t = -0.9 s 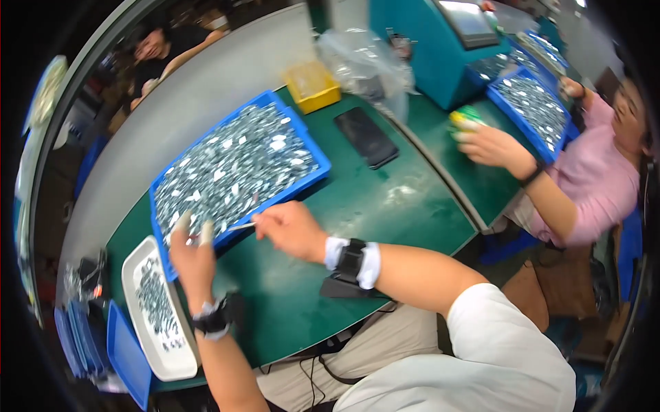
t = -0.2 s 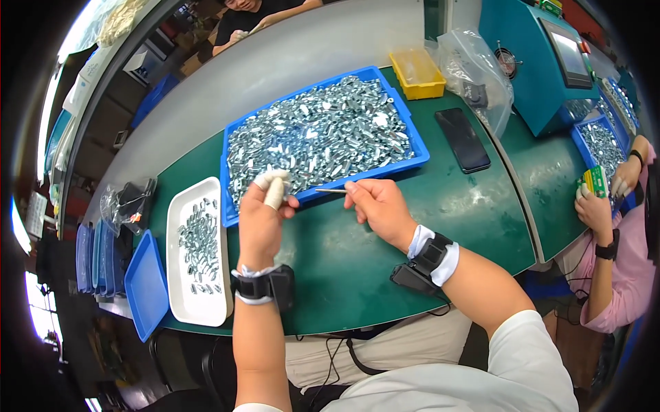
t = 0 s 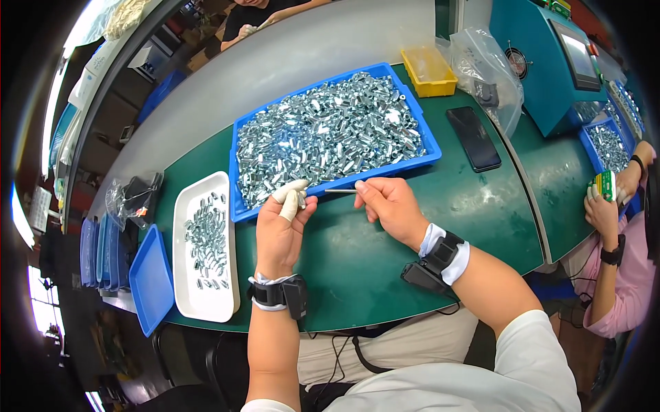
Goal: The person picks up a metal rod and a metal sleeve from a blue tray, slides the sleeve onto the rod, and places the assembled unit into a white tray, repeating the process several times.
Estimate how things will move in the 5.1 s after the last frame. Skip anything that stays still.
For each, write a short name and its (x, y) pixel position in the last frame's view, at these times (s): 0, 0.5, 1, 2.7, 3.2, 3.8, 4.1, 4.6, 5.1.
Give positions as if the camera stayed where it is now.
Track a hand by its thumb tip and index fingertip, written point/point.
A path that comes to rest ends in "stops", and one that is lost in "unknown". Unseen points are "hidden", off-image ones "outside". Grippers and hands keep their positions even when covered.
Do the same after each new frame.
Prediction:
thin metal rod: (342, 191) (338, 208) (343, 209) (344, 193) (337, 195) (340, 196) (340, 195) (339, 193) (345, 200)
small silver metal sleeve: (302, 199) (316, 207) (331, 212) hidden hidden hidden hidden hidden hidden
left hand: (294, 190)/(302, 185) (309, 200)/(309, 198) (325, 201)/(325, 214) (225, 220)/(232, 221) (265, 183)/(255, 171) (290, 149)/(286, 133) (291, 148)/(287, 140) (301, 168)/(299, 159) (322, 200)/(322, 192)
right hand: (359, 186)/(360, 210) (353, 199)/(359, 220) (356, 202)/(359, 215) (362, 189)/(367, 209) (354, 191)/(360, 211) (357, 190)/(362, 212) (357, 190)/(362, 211) (356, 188)/(361, 210) (360, 193)/(364, 214)

